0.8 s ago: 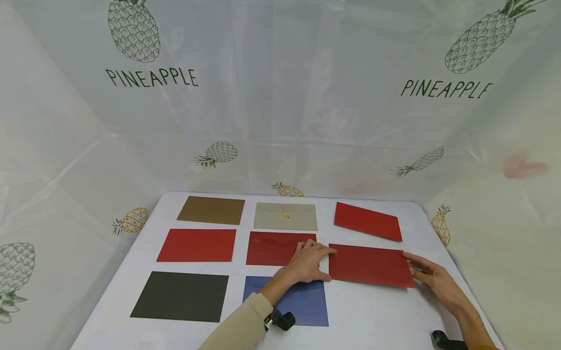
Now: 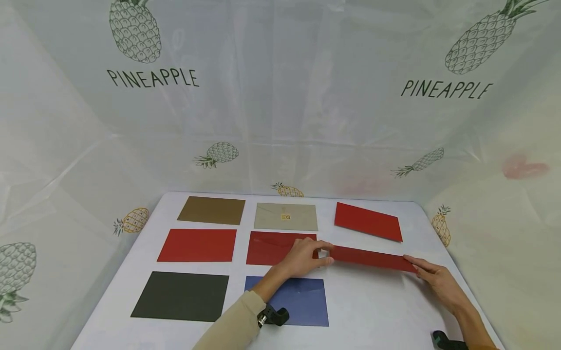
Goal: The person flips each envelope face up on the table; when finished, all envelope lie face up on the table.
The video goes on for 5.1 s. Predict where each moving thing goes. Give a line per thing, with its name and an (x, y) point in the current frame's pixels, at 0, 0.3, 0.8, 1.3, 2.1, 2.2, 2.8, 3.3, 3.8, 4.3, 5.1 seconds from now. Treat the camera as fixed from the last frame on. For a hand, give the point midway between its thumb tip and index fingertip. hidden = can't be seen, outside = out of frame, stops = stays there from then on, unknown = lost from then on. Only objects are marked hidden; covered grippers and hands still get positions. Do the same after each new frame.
dark red envelope: (370, 259) (370, 258) (369, 268) (367, 272) (366, 277) (367, 278) stops
left hand: (337, 259) (337, 252) (338, 247) (337, 254) (335, 261) (335, 263) (334, 266) (334, 266) (334, 266) (339, 254) (342, 223)
right hand: (415, 265) (415, 266) (414, 270) (414, 269) (409, 265) (408, 265) (403, 270) (403, 270) (403, 270) (406, 264) (406, 239)

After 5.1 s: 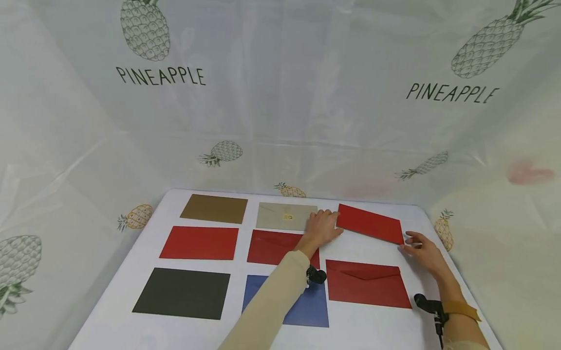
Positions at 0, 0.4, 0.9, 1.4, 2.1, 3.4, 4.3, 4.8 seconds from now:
bright red envelope: (370, 224) (371, 224) (372, 226) (371, 226) (371, 228) (360, 234) (357, 235) (357, 238)
left hand: (345, 224) (346, 228) (346, 231) (345, 229) (342, 223) (334, 221) (327, 224) (328, 231)
right hand: (409, 242) (408, 244) (410, 244) (412, 240) (415, 230) (401, 229) (396, 229) (395, 239)

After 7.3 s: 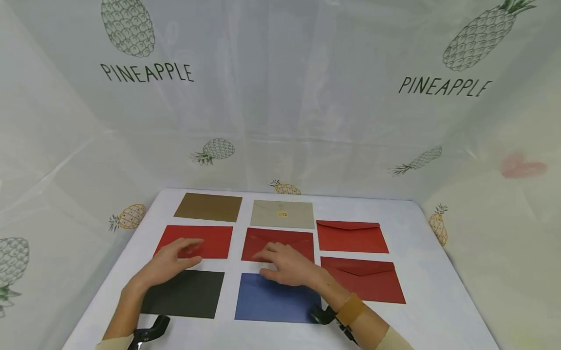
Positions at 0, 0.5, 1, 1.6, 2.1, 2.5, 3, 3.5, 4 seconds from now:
left hand: (199, 255) (152, 277) (144, 284) (138, 282) (137, 282) (138, 284) (135, 284) (135, 286) (139, 287)
right hand: (257, 269) (222, 299) (219, 308) (218, 309) (216, 310) (217, 304) (218, 300) stops

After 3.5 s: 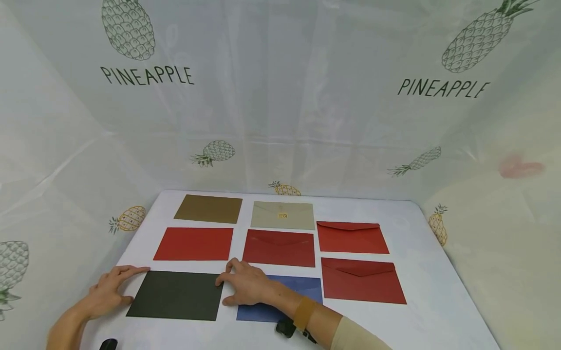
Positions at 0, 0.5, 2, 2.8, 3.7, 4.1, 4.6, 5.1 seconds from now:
dark green envelope: (177, 295) (179, 296) (178, 299) (177, 297) (175, 279) (179, 269) (181, 270) (183, 274)
right hand: (217, 299) (218, 299) (219, 294) (219, 295) (219, 286) (219, 276) (221, 272) (221, 267)

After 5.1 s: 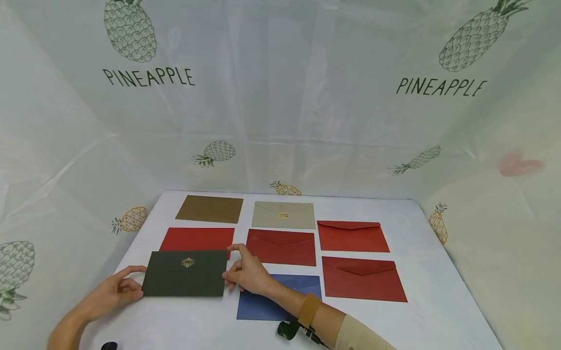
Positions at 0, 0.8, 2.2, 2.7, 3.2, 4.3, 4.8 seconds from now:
dark green envelope: (185, 273) (186, 285) (186, 293) stops
left hand: (139, 287) (144, 281) (148, 289) (148, 290) (148, 274) (156, 254) (157, 255)
right hand: (222, 266) (224, 276) (226, 282) (228, 282) (224, 272) (234, 248) (234, 251)

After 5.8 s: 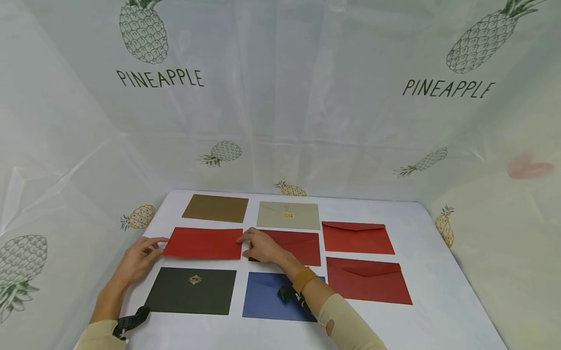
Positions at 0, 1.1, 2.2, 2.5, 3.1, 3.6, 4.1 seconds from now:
left hand: (161, 249) (155, 241) (159, 243) (161, 245) (168, 244) (172, 246) (174, 252)
right hand: (239, 251) (234, 246) (240, 237) (240, 238) (240, 239) (239, 242) (240, 247)

